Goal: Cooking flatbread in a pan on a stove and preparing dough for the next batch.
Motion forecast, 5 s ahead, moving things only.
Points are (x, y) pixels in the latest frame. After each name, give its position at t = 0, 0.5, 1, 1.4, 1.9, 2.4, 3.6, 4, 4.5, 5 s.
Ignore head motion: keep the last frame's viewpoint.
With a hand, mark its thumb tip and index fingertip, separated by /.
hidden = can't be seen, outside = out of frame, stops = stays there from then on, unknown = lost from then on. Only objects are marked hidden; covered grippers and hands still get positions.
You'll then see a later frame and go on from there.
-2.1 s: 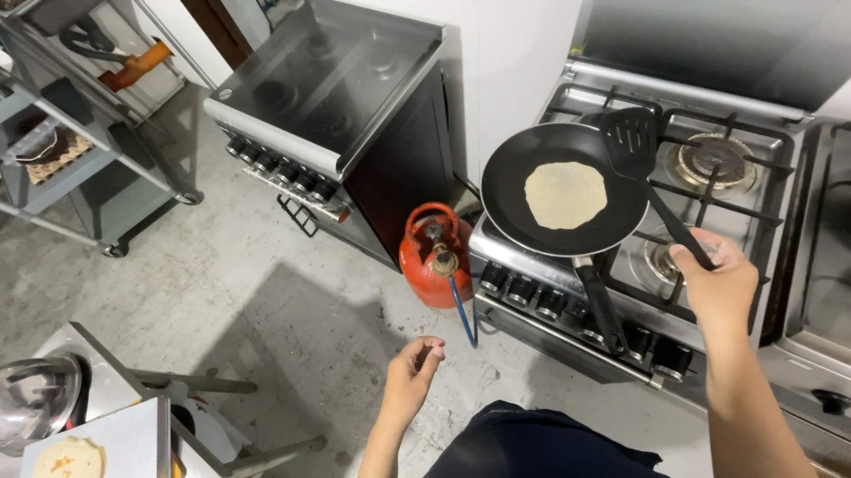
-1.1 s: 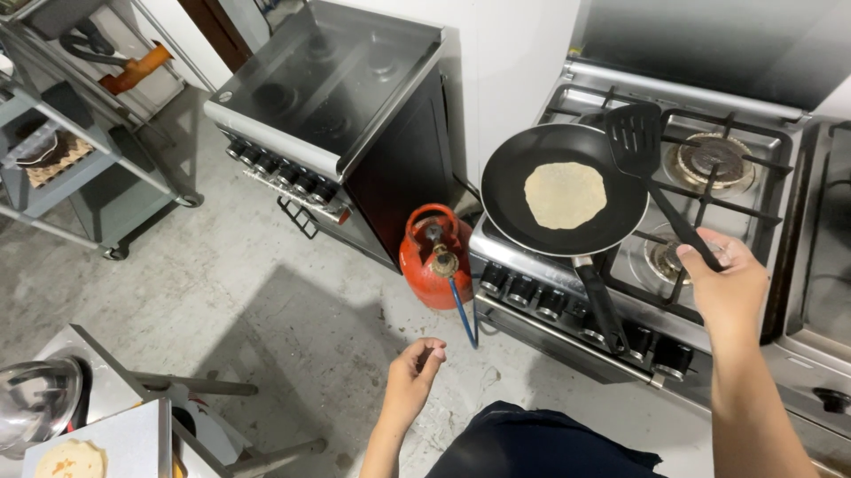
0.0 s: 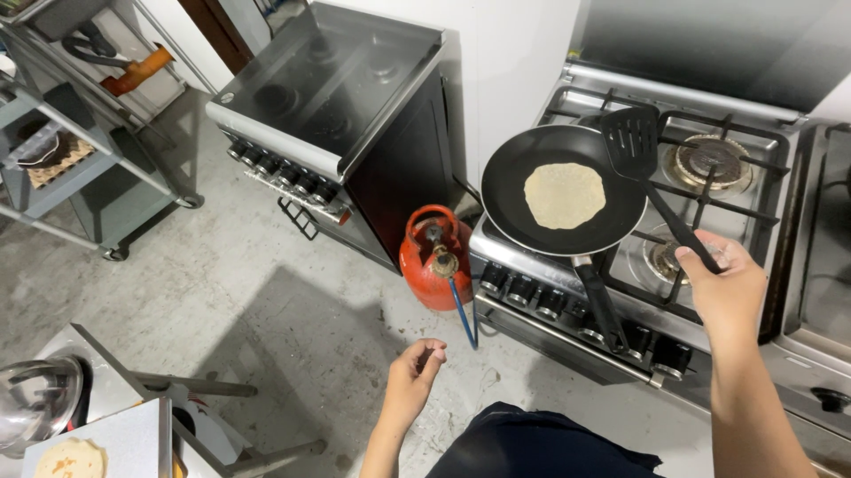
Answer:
black slotted spatula: (648, 187) (650, 187) (647, 188) (645, 187) (647, 187) (647, 189) (644, 192) (645, 192) (638, 197) (622, 200)
right hand: (682, 249)/(696, 234) (684, 251)/(698, 235) (683, 250)/(696, 234) (682, 250)/(696, 234) (683, 250)/(696, 235) (683, 253)/(696, 237) (682, 254)/(695, 238) (682, 253)/(695, 237) (677, 256)/(691, 240) (664, 249)/(679, 231)

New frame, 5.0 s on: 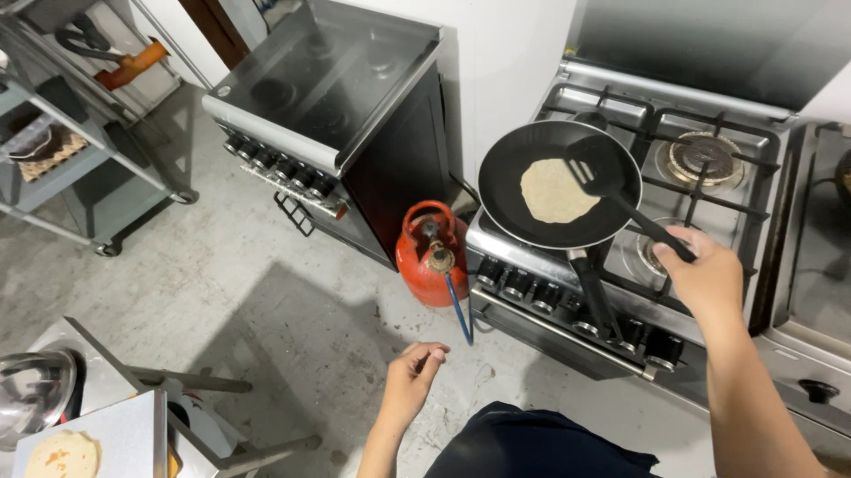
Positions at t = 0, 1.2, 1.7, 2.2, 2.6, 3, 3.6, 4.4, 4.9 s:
black slotted spatula: (618, 199) (572, 203) (576, 207) (589, 190) (645, 190) (686, 194) (685, 200) (660, 195) (653, 200)
left hand: (441, 353)/(446, 352) (433, 363)/(437, 358) (425, 372)/(430, 370) (429, 385)/(431, 384) (471, 376)/(473, 375) (538, 366)/(538, 364) (567, 372)/(563, 370) (554, 368)/(551, 365) (550, 372)/(548, 367)
right hand: (660, 248)/(673, 230) (615, 221)/(621, 212) (606, 219)/(612, 214) (621, 210)/(625, 205) (705, 234)/(706, 220) (760, 246)/(753, 229) (755, 251)/(750, 228) (728, 240)/(721, 218) (719, 240)/(714, 219)

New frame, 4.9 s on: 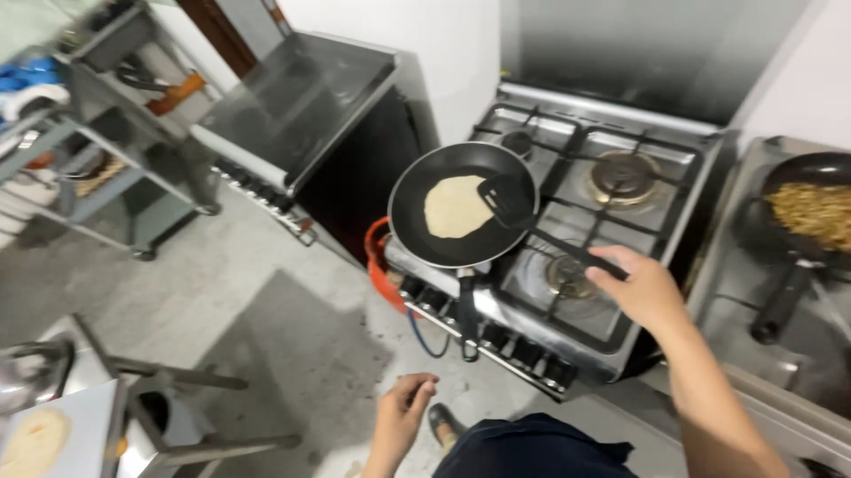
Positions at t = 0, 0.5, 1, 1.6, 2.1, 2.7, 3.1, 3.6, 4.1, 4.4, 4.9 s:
black slotted spatula: (535, 230) (551, 218) (540, 205) (492, 232) (487, 217) (529, 185) (557, 197) stops
right hand: (588, 272)/(594, 251) (591, 252)/(593, 231) (570, 215)/(564, 202) (526, 242)/(526, 231) (527, 239)/(528, 224) (570, 248)/(564, 232) (596, 255)/(599, 240) (608, 257)/(611, 242) stops

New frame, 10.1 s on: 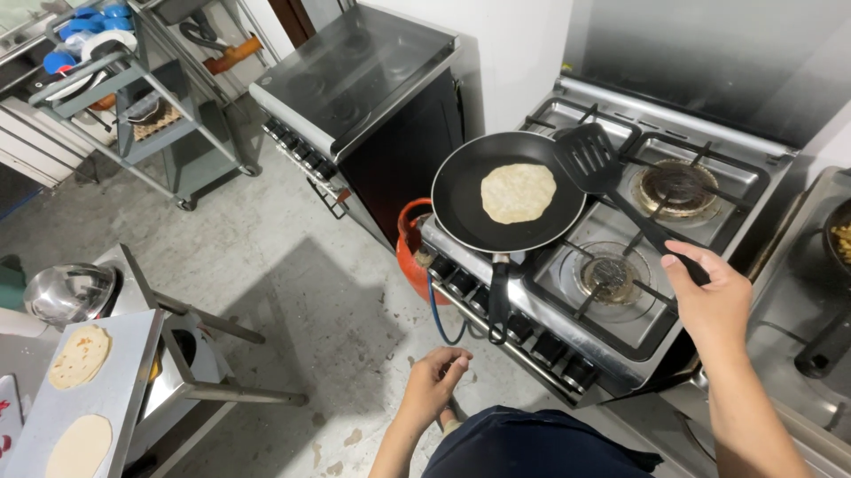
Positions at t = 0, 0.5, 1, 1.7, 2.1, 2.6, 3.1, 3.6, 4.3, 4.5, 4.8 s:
black slotted spatula: (616, 197) (623, 204) (604, 211) (590, 215) (612, 211) (602, 221) (596, 215) (595, 226) (532, 214) (531, 209) (576, 183)
pale round flatbread: (517, 194) (517, 194) (517, 194) (517, 194) (517, 194) (517, 194) (517, 194) (517, 194) (496, 181) (495, 177) (529, 138)
left hand: (465, 361)/(468, 357) (467, 359)/(470, 356) (430, 346)/(435, 345) (372, 343)/(379, 344) (371, 335)/(378, 335) (365, 332)/(372, 333) (365, 333)/(373, 333) (372, 337)/(378, 337) (374, 338)/(382, 339) stops
right hand: (667, 259)/(669, 246) (675, 266)/(679, 252) (640, 278)/(656, 259) (590, 257)/(607, 236) (617, 272)/(631, 256) (616, 275)/(633, 260) (618, 255)/(636, 236) (623, 252)/(640, 234) (552, 231)/(571, 223) (554, 227)/(571, 236) (586, 241)/(605, 238)

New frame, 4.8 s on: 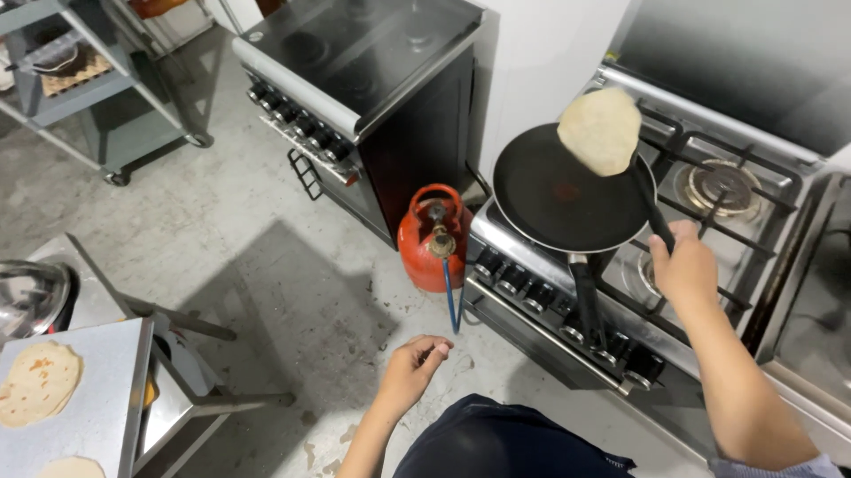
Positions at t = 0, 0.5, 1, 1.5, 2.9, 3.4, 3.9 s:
black slotted spatula: (637, 179) (675, 196) (672, 196) (663, 196) stops
pale round flatbread: (600, 131) (569, 201) stops
right hand: (650, 240)/(665, 236) (684, 276)/(707, 271) (683, 275)/(707, 271) (678, 273)/(701, 269) stops

